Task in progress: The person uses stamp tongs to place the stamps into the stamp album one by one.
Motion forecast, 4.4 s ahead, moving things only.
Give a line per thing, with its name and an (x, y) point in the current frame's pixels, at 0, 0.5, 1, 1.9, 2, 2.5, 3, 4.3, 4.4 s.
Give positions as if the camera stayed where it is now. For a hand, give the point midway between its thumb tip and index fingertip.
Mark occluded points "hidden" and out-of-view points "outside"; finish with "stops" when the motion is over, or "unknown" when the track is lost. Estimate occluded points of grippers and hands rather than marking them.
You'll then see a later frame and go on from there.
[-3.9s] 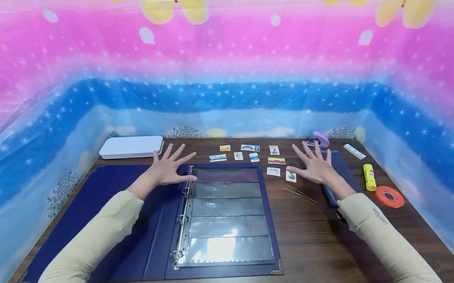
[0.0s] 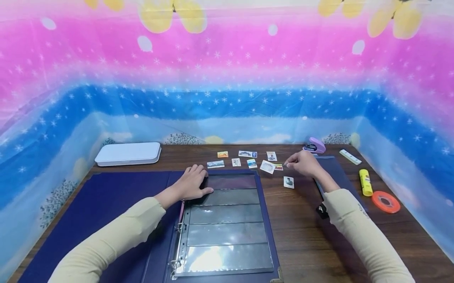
metal stamp tongs: (282, 164) (259, 157) (236, 155) (222, 169) (221, 170) (221, 173) (224, 169) (230, 158) (231, 155)
white stamp with pale gray picture: (267, 167) (242, 159) (221, 158) (209, 179) (208, 180) (207, 183) stops
left hand: (208, 181) (207, 182) (203, 174) (205, 172) (205, 173) (205, 173) (205, 176) stops
right hand: (280, 163) (256, 155) (235, 154) (219, 166) (219, 167) (218, 170) (220, 167) (226, 155) (228, 154)

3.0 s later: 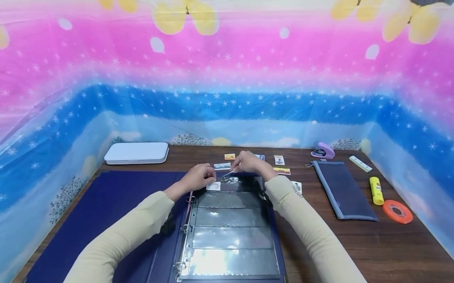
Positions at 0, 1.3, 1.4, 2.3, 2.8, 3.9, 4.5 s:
metal stamp tongs: (231, 171) (237, 160) (238, 157) (250, 164) (249, 173) (252, 177) (256, 161)
wide gray-blue landscape stamp: (222, 167) (222, 164) (223, 162) (235, 169) (234, 179) (236, 186) (236, 187)
left hand: (212, 178) (212, 178) (212, 179) (219, 178) (220, 178) (221, 178) (228, 179)
right hand: (227, 169) (234, 158) (235, 156) (248, 162) (246, 170) (247, 173) (253, 158)

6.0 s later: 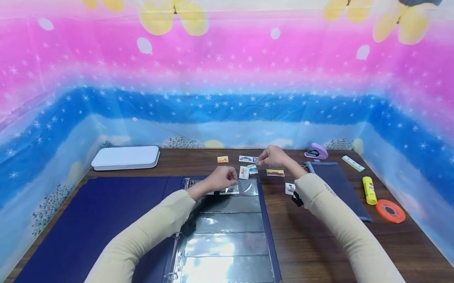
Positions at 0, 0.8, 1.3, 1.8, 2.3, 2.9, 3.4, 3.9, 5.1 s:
metal stamp tongs: (257, 164) (257, 177) (263, 174) (298, 176) (303, 184) (300, 185) (271, 168) (245, 170) (223, 183)
small white stamp with reddish figure: (244, 173) (246, 187) stops
white stamp with dark portrait: (290, 189) (290, 189) (290, 189) (290, 189) (291, 190) (288, 192) (258, 179) (232, 179) (211, 193)
left hand: (232, 180) (233, 180) (229, 182) (210, 201) (205, 202) (204, 203) (206, 201) (205, 204) (201, 192)
right hand: (252, 162) (253, 174) (259, 170) (292, 175) (296, 180) (294, 180) (267, 167) (242, 168) (221, 180)

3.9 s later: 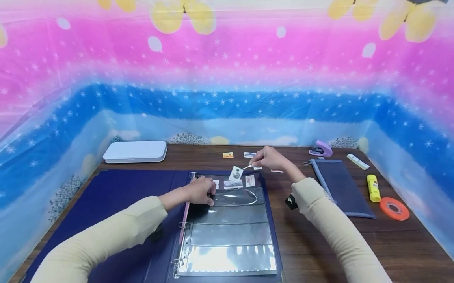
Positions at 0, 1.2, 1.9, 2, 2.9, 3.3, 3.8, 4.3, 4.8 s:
metal stamp tongs: (249, 166) (227, 178) (218, 184) (218, 184) (240, 151) (239, 152) (238, 155) (237, 155) (239, 180)
white stamp with dark portrait: (236, 174) (215, 187) (207, 196) stops
orange-yellow stamp: (228, 155) (228, 155) (228, 155) (228, 155) (228, 155) (228, 155) (226, 158) (225, 160) (228, 187)
left hand: (210, 197) (207, 186) (208, 186) (208, 186) (206, 188) (207, 188) (206, 188) (211, 188) (211, 188)
right hand: (246, 163) (225, 176) (216, 182) (216, 182) (237, 150) (235, 150) (235, 153) (235, 153) (237, 176)

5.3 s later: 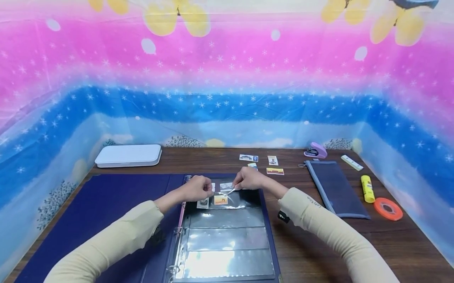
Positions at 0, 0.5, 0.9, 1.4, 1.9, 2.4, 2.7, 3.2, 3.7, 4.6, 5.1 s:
metal stamp tongs: (233, 189) (231, 193) (243, 180) (265, 163) (261, 162) (261, 163) (258, 157) (243, 185) (246, 191) stops
blue, green and white stamp: (253, 166) (253, 166) (253, 166) (253, 166) (253, 166) (252, 168) (247, 164) (232, 190) (234, 198) (235, 199) (235, 202)
left hand: (207, 191) (207, 191) (211, 192) (216, 194) stops
right hand: (230, 186) (229, 188) (240, 177) (261, 161) (258, 160) (257, 161) (254, 157) (241, 180) (242, 187) stops

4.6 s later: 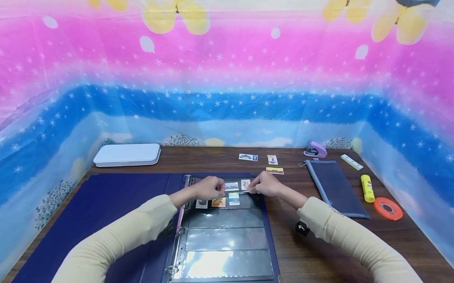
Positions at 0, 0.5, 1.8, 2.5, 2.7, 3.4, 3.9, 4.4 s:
metal stamp tongs: (246, 191) (247, 193) (283, 154) (281, 157) (280, 156) (277, 158) (273, 153) (260, 161)
cream stamp with upright figure: (272, 160) (272, 160) (272, 160) (271, 162) (271, 162) (268, 164) (265, 160) (249, 169)
right hand: (244, 187) (244, 187) (277, 152) (277, 155) (276, 154) (273, 156) (270, 152) (257, 160)

